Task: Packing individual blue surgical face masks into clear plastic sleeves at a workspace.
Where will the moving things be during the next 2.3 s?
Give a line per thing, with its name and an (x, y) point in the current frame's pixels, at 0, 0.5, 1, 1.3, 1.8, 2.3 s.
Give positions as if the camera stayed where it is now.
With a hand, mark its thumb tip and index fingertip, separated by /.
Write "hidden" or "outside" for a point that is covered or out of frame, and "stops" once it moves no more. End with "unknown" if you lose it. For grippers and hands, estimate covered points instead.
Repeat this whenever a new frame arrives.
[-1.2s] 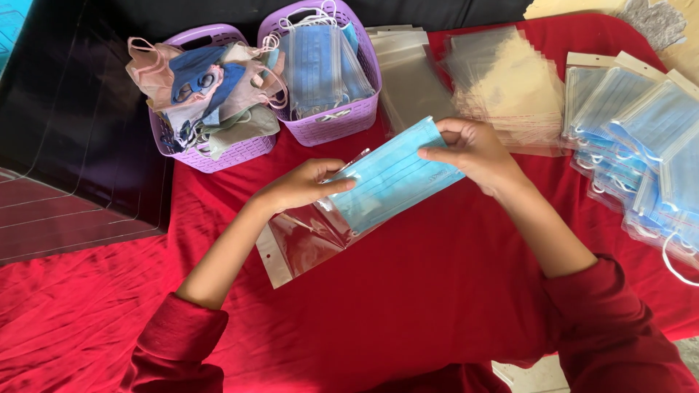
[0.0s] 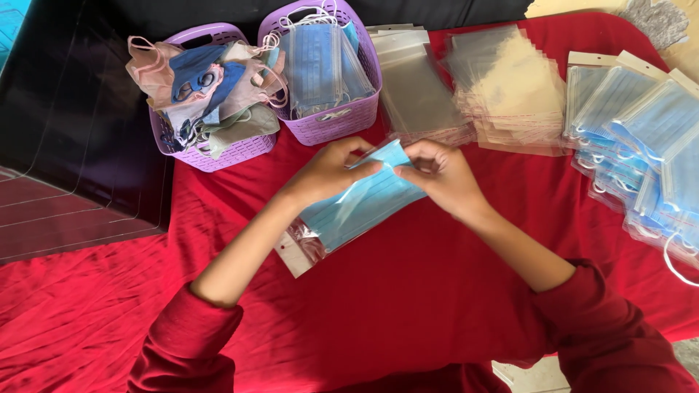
left hand: (384, 165)/(382, 153) (390, 164)/(387, 150) (367, 168)/(367, 158) (373, 177)/(370, 149) (361, 223)/(336, 188) (366, 232)/(350, 192)
right hand: (396, 172)/(396, 160) (389, 186)/(390, 177) (390, 182)/(390, 176) (395, 184)/(401, 168) (370, 212)/(359, 179) (372, 219)/(367, 183)

